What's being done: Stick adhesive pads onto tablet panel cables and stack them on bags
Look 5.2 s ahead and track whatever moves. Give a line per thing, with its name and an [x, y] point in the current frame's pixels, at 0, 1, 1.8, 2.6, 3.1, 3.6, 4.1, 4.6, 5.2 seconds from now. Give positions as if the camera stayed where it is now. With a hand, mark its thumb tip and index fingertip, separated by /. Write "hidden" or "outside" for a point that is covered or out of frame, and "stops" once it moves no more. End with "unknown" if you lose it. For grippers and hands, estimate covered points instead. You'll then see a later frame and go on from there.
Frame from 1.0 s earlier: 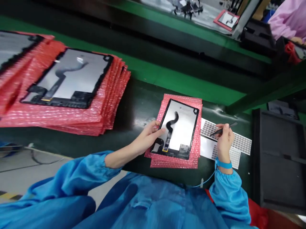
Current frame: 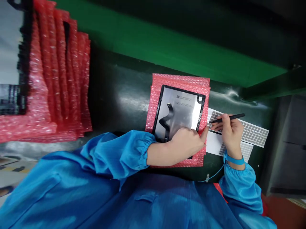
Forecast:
black tweezers: [227, 118] [217, 113] [217, 113] [246, 142] [244, 141] [248, 139] [194, 109] [185, 101] [184, 101]
left hand: [199, 142]/[205, 126] [195, 145]/[198, 129] [195, 145]/[197, 124] [208, 168]/[215, 145] [205, 172]/[213, 148] [210, 172]/[215, 150] [182, 155]/[187, 128] [182, 147]/[188, 129] [179, 152]/[180, 133]
right hand: [225, 113]/[219, 118] [215, 107]/[209, 114] [215, 108]/[209, 114] [241, 141]/[236, 139] [237, 139]/[234, 138] [247, 136]/[241, 138] [186, 105]/[188, 110] [177, 97]/[178, 102] [175, 99]/[176, 103]

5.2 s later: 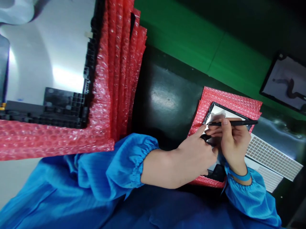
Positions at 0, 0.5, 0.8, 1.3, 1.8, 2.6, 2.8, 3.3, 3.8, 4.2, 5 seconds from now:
tablet panel with flex cable: [220, 139] [220, 139] [218, 146] [145, 75] [24, 34] stops
tablet panel with flex cable: [288, 83] [288, 83] [288, 83] [288, 83] [288, 83] [247, 50] [251, 43] [206, 137] [219, 142] stops
black tweezers: [233, 123] [257, 139] [252, 141] [262, 145] [263, 146] [281, 154] [298, 159] [270, 149] [258, 147] [261, 147] [271, 146]
pink bubble bag: [220, 137] [220, 137] [217, 146] [146, 81] [19, 42] stops
left hand: [205, 169]/[209, 149] [205, 140]/[196, 133] [198, 130]/[196, 134] unknown
right hand: [223, 119]/[218, 121] [253, 132]/[244, 133] [254, 137]/[243, 135] [273, 146]/[265, 142] [274, 149]/[258, 139] [292, 156]/[272, 144] outside/[292, 150] [271, 147]/[257, 142] [254, 145]/[246, 142] [260, 145]/[247, 142] [271, 143]/[258, 142]

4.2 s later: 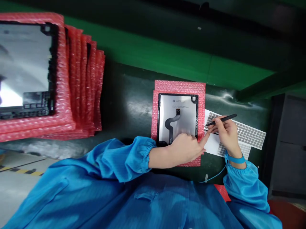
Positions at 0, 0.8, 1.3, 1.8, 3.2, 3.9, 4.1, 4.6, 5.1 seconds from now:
black tweezers: [221, 120] [221, 114] [211, 109] [211, 109] [240, 145] [230, 128] [189, 107] [180, 104] [180, 104]
left hand: [203, 151]/[208, 131] [195, 149]/[204, 137] [195, 140]/[196, 125] [194, 139]/[196, 123] [206, 166]/[212, 149] [198, 164]/[195, 152] [182, 147]/[183, 126] [176, 139]/[181, 128] [177, 139]/[179, 131]
right hand: [216, 117]/[213, 121] [217, 111]/[216, 116] [205, 106]/[206, 111] [205, 107]/[205, 112] [233, 142]/[230, 142] [225, 124]/[223, 128] [181, 104]/[184, 109] [171, 102]/[173, 107] [171, 101]/[173, 106]

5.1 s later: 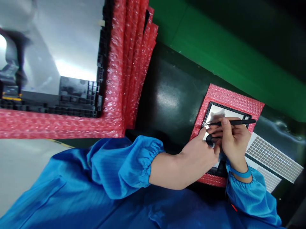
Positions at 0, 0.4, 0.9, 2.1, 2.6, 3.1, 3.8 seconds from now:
tablet panel with flex cable: [222, 139] [222, 139] [222, 139] [7, 4] hidden hidden hidden
black tweezers: [232, 123] [232, 122] [249, 143] [261, 148] hidden hidden hidden
pink bubble bag: [222, 140] [222, 140] [216, 146] [29, 33] hidden hidden hidden
black foam tray: outside outside outside outside outside outside [305, 202]
left hand: [207, 153]/[211, 145] [208, 160]/[211, 144] [192, 130]/[187, 130] unknown
right hand: [222, 117]/[218, 120] [223, 116]/[217, 118] [249, 140]/[239, 138] [273, 151]/[254, 140] unknown

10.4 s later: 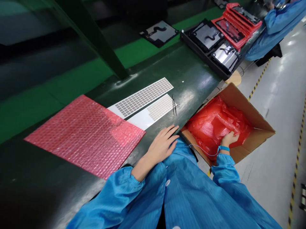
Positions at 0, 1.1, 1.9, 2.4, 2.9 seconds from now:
pink bubble bag: hidden hidden [136, 135] [141, 133] [104, 144]
pink bubble bag: hidden hidden [220, 110] [129, 126] [107, 141]
right hand: [232, 126]/[232, 125] [205, 106]/[208, 106] [211, 108]/[216, 105] [126, 161]/[128, 128] [151, 134]/[146, 123]

